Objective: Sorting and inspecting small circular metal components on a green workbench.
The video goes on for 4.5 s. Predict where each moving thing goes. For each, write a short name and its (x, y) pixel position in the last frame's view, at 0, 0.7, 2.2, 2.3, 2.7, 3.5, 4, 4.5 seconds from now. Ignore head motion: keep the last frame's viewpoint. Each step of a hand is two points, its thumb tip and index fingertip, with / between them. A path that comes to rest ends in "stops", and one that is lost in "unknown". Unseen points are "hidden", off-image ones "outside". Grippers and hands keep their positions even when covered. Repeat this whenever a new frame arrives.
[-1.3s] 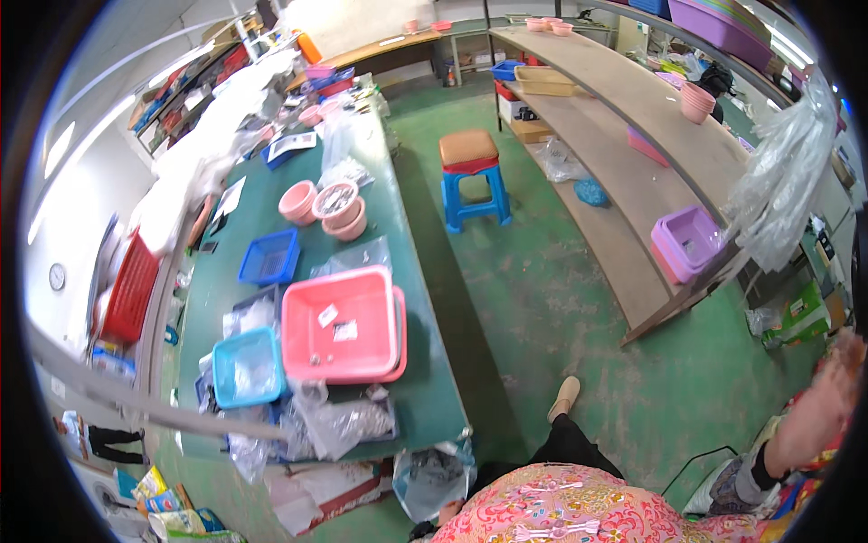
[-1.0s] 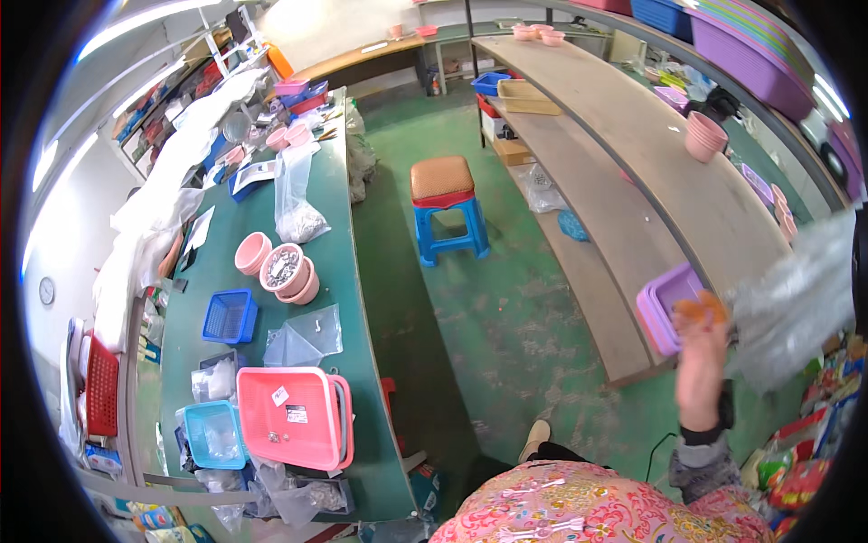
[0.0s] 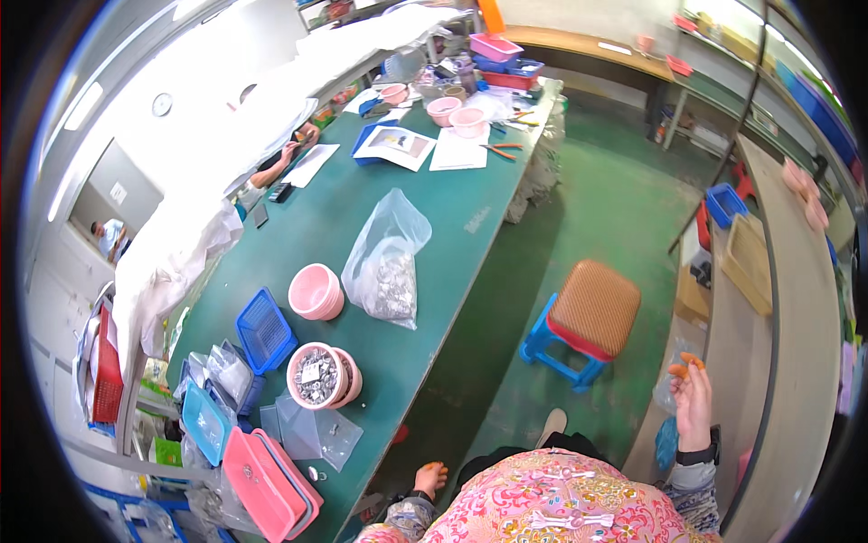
left hand: (441, 463)/(444, 464) (472, 448)/(473, 452) (570, 359)/(573, 361) (569, 362)/(572, 365) (562, 377)/(564, 380) (506, 240)/(483, 235) unknown
right hand: (693, 364)/(684, 356) (532, 194)/(524, 197) (476, 229)/(462, 227) (476, 229)/(461, 226) (472, 232)/(457, 229) (509, 138)/(504, 131) (496, 102)/(491, 94) (478, 131)/(470, 119)

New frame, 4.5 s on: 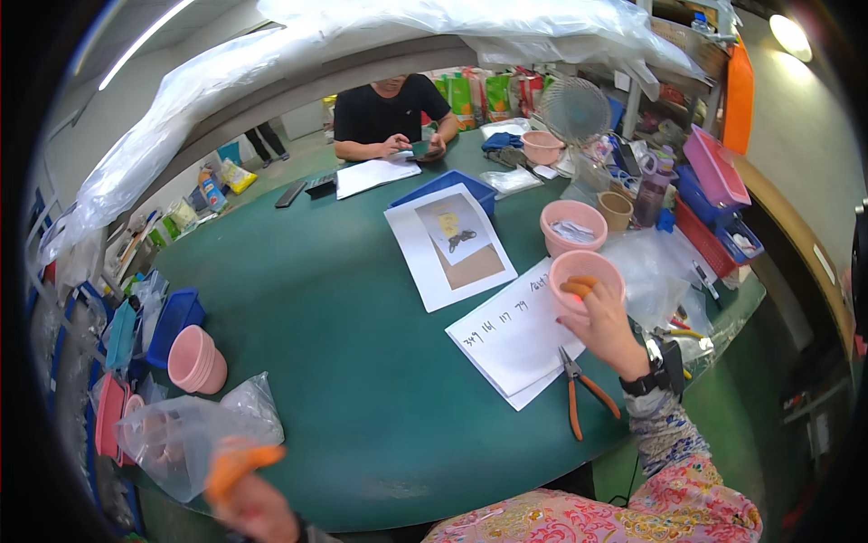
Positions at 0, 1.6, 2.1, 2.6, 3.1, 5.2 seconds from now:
large clear plastic bag: (197, 434) (197, 434) (197, 434) (197, 434) (203, 441) (307, 448)
medium clear plastic bag: (250, 414) (250, 414) (250, 414) (250, 414) (251, 421) (290, 454)
batch of small silver metal discs: (251, 421) (251, 421) (251, 421) (251, 421) (253, 425) (293, 458)
pink bowl with an orange spot inside: (586, 282) (635, 263) stops
white paper sheets with handwritten numbers: (513, 335) (531, 334) (531, 331) (532, 332) (521, 332) (521, 332)
orange-handled pliers: (579, 387) (579, 387) (608, 356) (613, 360) stops
left hand: (233, 492)/(225, 453) (514, 422)/(519, 399) (508, 423)/(520, 400) (401, 442)/(393, 421) (240, 438)/(201, 429) (310, 491)/(284, 484)
right hand: (570, 319)/(573, 288) (571, 420)/(576, 381) (614, 383)/(619, 363) (562, 386)/(552, 354) (475, 426)/(451, 389) (282, 430)/(288, 433)

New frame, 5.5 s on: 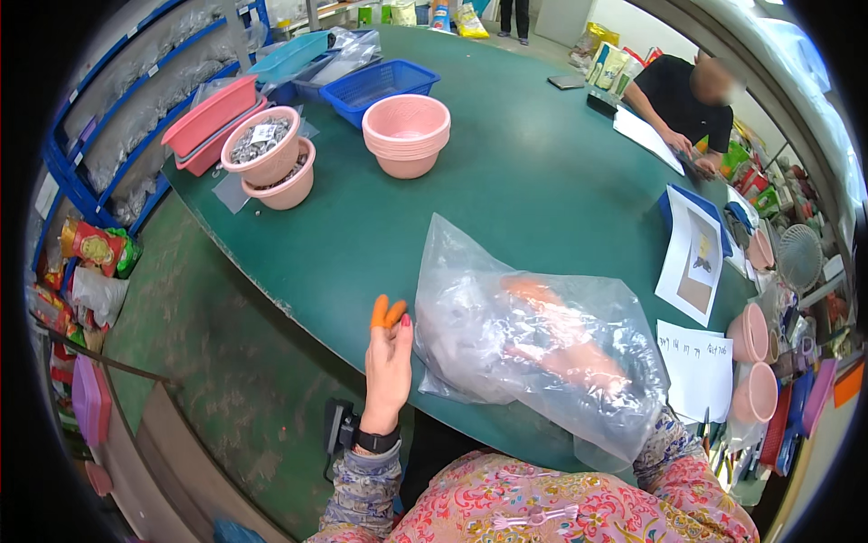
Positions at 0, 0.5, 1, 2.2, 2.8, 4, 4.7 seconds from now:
large clear plastic bag: (536, 339) (534, 339) (492, 360) (396, 227) stops
medium clear plastic bag: (477, 333) (484, 339) (602, 378) (590, 306) (585, 335) stops
batch of small silver metal discs: (475, 339) (483, 346) (599, 381) (585, 324) (578, 355) (581, 352) (587, 355)
left hand: (395, 319)/(383, 297) (419, 296)/(414, 297) (342, 261)/(341, 272) (568, 345)/(541, 295) (509, 405)/(510, 375) (515, 395)/(504, 390) (517, 395)/(507, 389)
right hand: (506, 354)/(502, 293) (480, 345)/(481, 324) (663, 352)/(658, 342) (605, 350)/(629, 328) (615, 424)/(630, 396) (617, 410)/(625, 404) (618, 411)/(627, 406)

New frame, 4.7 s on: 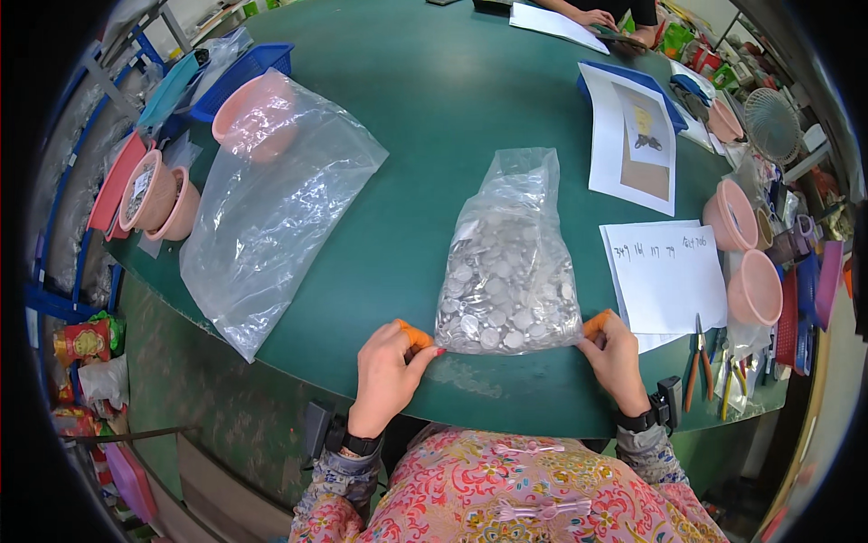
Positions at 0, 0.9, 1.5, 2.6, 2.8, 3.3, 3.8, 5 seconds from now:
medium clear plastic bag: (509, 262) (508, 250) (561, 296) (589, 237) (620, 259) (675, 292) (371, 239) (263, 213)
batch of small silver metal discs: (509, 286) (510, 272) (509, 246) (470, 195) (486, 212) stops
small white paper label: (467, 231) (450, 232) (459, 278) (450, 283) stops
left hand: (436, 351)/(422, 347) (440, 328)/(437, 328) (563, 432)/(550, 420) (510, 250)/(554, 250) (545, 289)/(576, 298) (487, 315)/(480, 267) (255, 259)/(265, 235) (287, 220)/(278, 189)
right hand: (579, 342)/(589, 334) (593, 310)/(604, 309) (676, 282)/(667, 262) (662, 203)/(648, 191) (701, 231)/(687, 219) (773, 287)/(758, 263) (651, 219)/(626, 191) (661, 344)/(653, 325)

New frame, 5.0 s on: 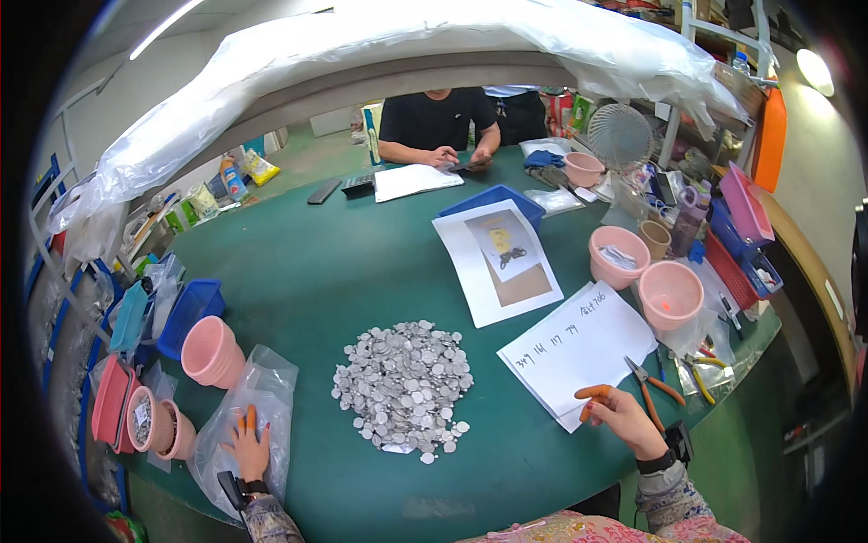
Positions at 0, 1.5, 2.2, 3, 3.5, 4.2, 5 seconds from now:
small white paper label: (397, 448) (397, 448) hidden hidden hidden (376, 394) (326, 445)
right hand: (590, 407)/(578, 397) (610, 129)/(584, 115) (456, 422)/(444, 401) (418, 410)/(401, 391) (447, 428)/(431, 400) (500, 413)/(490, 387) (498, 417)/(483, 400)

